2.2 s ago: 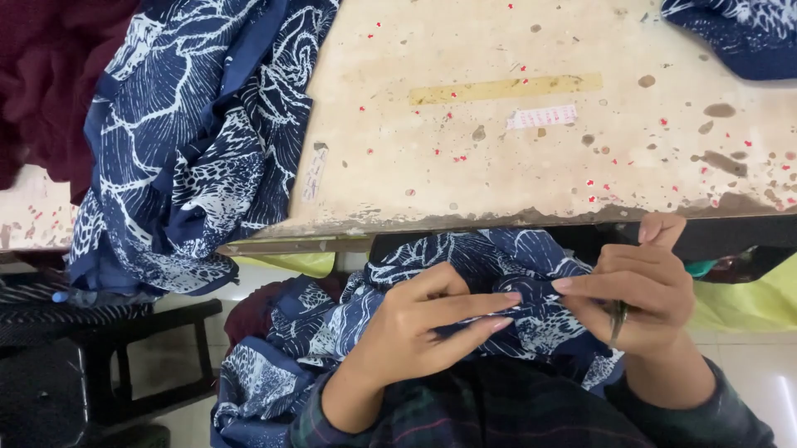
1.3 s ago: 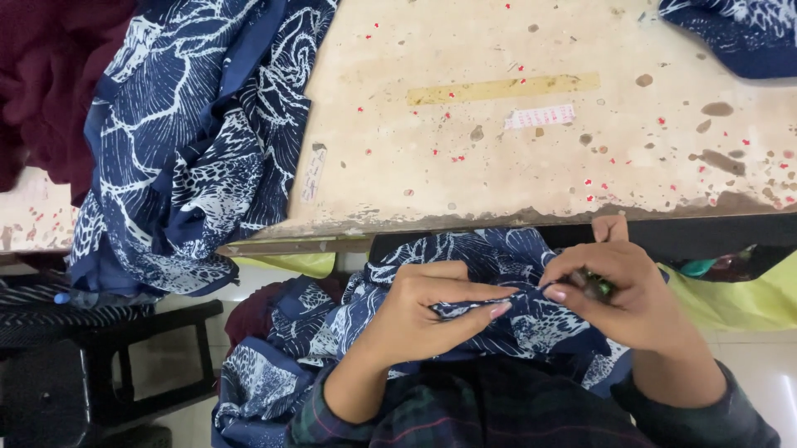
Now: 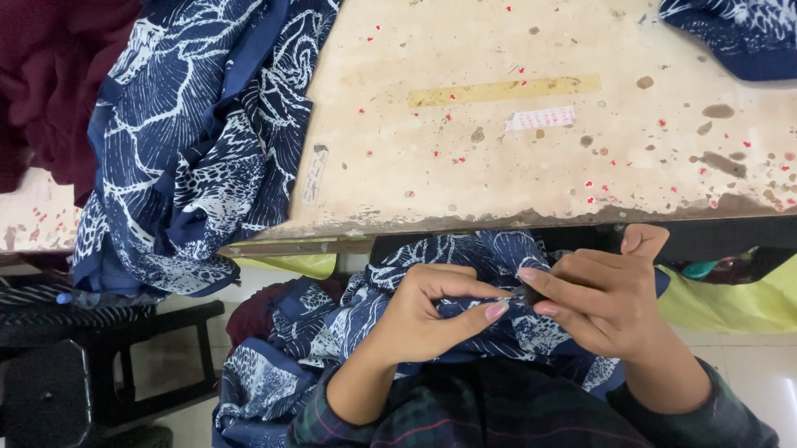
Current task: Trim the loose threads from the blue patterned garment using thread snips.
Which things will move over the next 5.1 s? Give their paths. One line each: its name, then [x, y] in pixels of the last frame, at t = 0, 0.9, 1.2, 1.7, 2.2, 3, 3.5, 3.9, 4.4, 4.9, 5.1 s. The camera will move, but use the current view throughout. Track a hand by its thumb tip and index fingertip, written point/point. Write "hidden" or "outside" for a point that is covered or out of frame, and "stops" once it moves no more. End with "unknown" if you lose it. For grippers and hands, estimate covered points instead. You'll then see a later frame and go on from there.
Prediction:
blue patterned garment: [486, 276] [484, 279] [483, 280] [482, 281] [479, 281] [477, 282] [485, 310] [484, 322] [487, 329] stops
green-handled thread snips: [528, 296] [521, 302] [523, 304] [551, 301] [602, 312] [540, 298] [603, 280] [539, 286] [536, 296] [579, 282] [542, 289]
left hand: [503, 306]/[514, 299] [506, 314]/[512, 309] [507, 318]/[513, 312] [504, 319]/[517, 306] [493, 322]/[503, 299] [500, 317]/[507, 300] [463, 314]/[483, 289] [474, 307]/[484, 296] [483, 312]/[492, 297] stops
right hand: [544, 293]/[521, 271] [534, 304]/[514, 280] [537, 306]/[520, 279] [522, 335]/[519, 285] [544, 292]/[542, 292] [530, 313]/[527, 279] [557, 278]/[555, 278] [535, 295]/[520, 268] [527, 311]/[510, 281] [537, 283]/[529, 281] [518, 308]/[510, 278]

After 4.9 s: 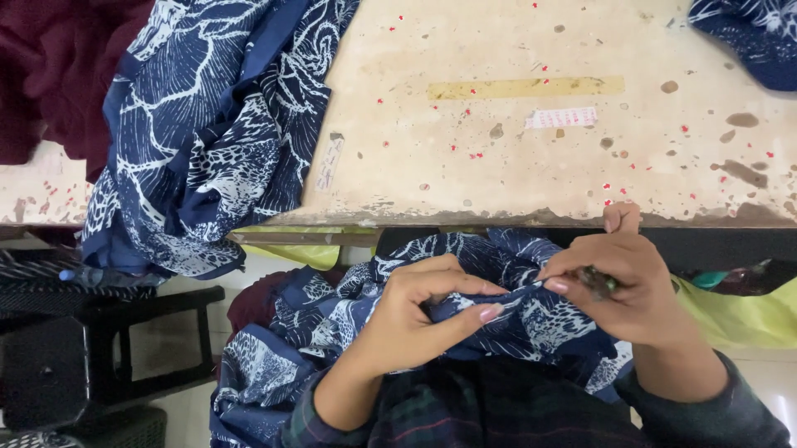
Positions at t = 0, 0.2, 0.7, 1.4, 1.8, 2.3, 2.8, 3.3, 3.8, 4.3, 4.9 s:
blue patterned garment: [504, 324] [506, 326] [505, 325] [485, 300] [504, 330] [503, 329] [504, 334] [503, 337] [503, 338] [489, 315] [500, 337]
green-handled thread snips: [598, 281] [560, 288] [526, 290] [600, 295] [595, 280] [597, 281] [532, 296] [517, 297] [512, 297] [591, 285] [529, 293]
left hand: [496, 307]/[503, 290] [499, 306]/[504, 292] [504, 305]/[506, 291] [493, 320]/[499, 268] [499, 314]/[505, 290] [507, 308]/[509, 296] [508, 312]/[510, 300] [504, 308]/[508, 297] [507, 309]/[508, 297] [500, 331]/[507, 302] [501, 314]/[504, 301]
right hand: [554, 281]/[546, 278] [534, 304]/[526, 274] [541, 290]/[536, 276] [550, 278]/[550, 278] [550, 279]/[548, 277] [579, 316]/[546, 277] [539, 298]/[535, 296] [526, 301]/[539, 279] [522, 297]/[532, 283] [547, 290]/[548, 296] [538, 297]/[523, 282]

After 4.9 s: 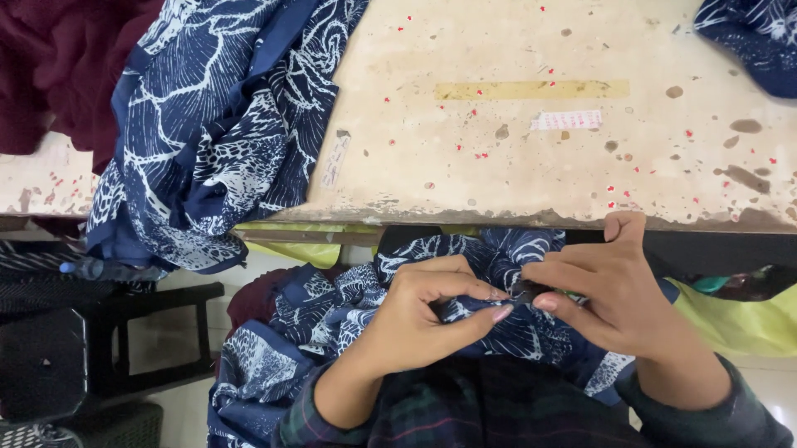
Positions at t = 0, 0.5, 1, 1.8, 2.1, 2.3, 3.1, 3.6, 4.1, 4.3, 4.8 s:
blue patterned garment: [504, 333] [505, 336] [505, 337] [488, 309] [508, 319] [521, 338] [514, 399] [492, 348] [507, 365] [507, 358] [504, 358]
green-handled thread snips: [533, 292] [520, 298] [513, 297] [641, 264] [632, 287] [625, 302] [598, 364] [627, 304] [619, 316] [594, 309] [559, 320]
left hand: [506, 311]/[509, 299] [507, 312]/[507, 302] [507, 308]/[512, 299] [460, 277]/[475, 227] [453, 289]/[464, 314] [417, 322]/[426, 349] [501, 384]/[511, 370] [453, 317]/[497, 312] [518, 354]/[530, 327] [519, 341]/[528, 324] [515, 337]/[524, 322]
right hand: [542, 296]/[527, 281] [533, 297]/[532, 286] [526, 291]/[538, 281] [597, 260]/[589, 256] [768, 263]/[764, 260] unknown

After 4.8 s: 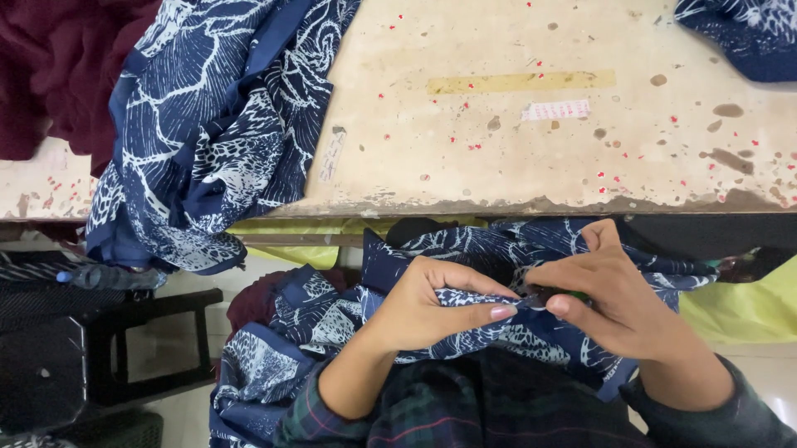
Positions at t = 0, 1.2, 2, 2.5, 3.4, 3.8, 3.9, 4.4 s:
blue patterned garment: [498, 333] [495, 341] [490, 342] [488, 343] [490, 338] [489, 344] stops
green-handled thread snips: [550, 296] [545, 300] [589, 293] [541, 300] [576, 308] [543, 297] [536, 304] [509, 311]
left hand: [508, 313]/[516, 298] [506, 321]/[512, 307] [500, 320]/[502, 307] [494, 324]/[499, 310] [485, 320]/[492, 311] [487, 325]/[492, 315] stops
right hand: [552, 302]/[526, 290] [548, 303]/[539, 297] [540, 297]/[538, 301] [543, 309]/[525, 293] [528, 304]/[520, 300] [536, 321]/[515, 297] [531, 315]/[517, 305] [520, 316]/[524, 296]

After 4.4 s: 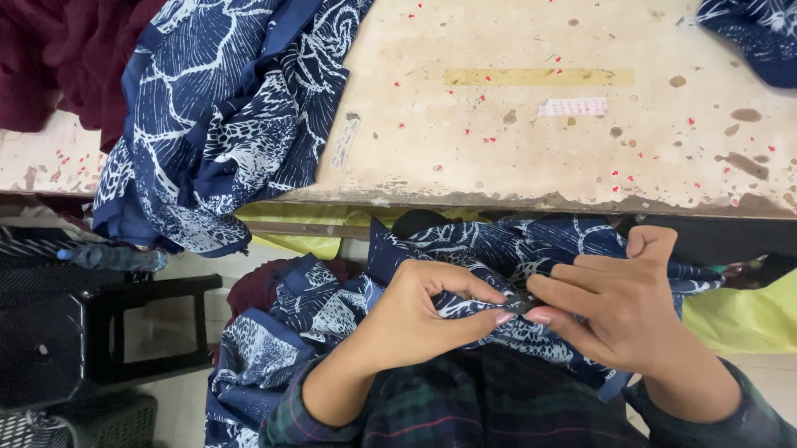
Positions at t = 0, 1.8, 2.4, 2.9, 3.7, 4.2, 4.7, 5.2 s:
blue patterned garment: [501, 339] [467, 334] [537, 324] [531, 322] [532, 329] [512, 308] [519, 315] [511, 311]
green-handled thread snips: [522, 302] hidden [710, 300] [590, 288] [596, 301] [595, 306] [738, 259] outside
left hand: [507, 315]/[508, 307] [261, 297]/[260, 286] [566, 292]/[538, 283] [540, 298]/[501, 300] [545, 305]/[503, 305] [547, 309]/[517, 312] [477, 269]/[499, 297] [462, 266]/[442, 265]

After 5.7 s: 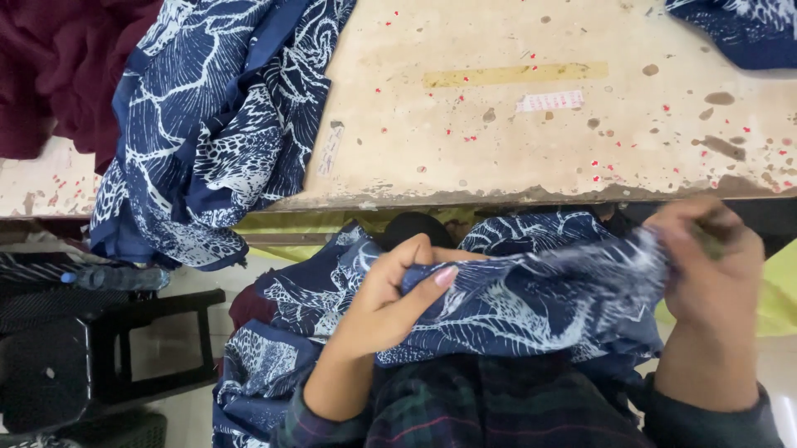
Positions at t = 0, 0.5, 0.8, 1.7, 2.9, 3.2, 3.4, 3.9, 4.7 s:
blue patterned garment: [486, 309] [492, 325] [506, 326] [505, 311] [507, 315] [495, 314] [495, 315] [502, 324] [509, 319]
green-handled thread snips: [707, 239] [558, 280] [586, 255] [529, 271] [574, 275] [568, 293] [550, 303] [563, 269] [545, 263]
left hand: [454, 274]/[419, 289] [505, 301]/[453, 285] [476, 324]/[538, 298] [483, 321]/[519, 248] [493, 320]/[506, 232] [484, 301]/[492, 225] [481, 296]/[489, 224] [498, 309]/[502, 256] [497, 306]/[515, 262]
right hand: [668, 235]/[678, 223] [515, 284]/[515, 275] [538, 253]/[541, 252] [533, 274]/[535, 283] [533, 278]/[526, 283] [524, 280]/[522, 273] [518, 271]/[507, 266] [531, 258]/[525, 267] [544, 263]/[538, 263]

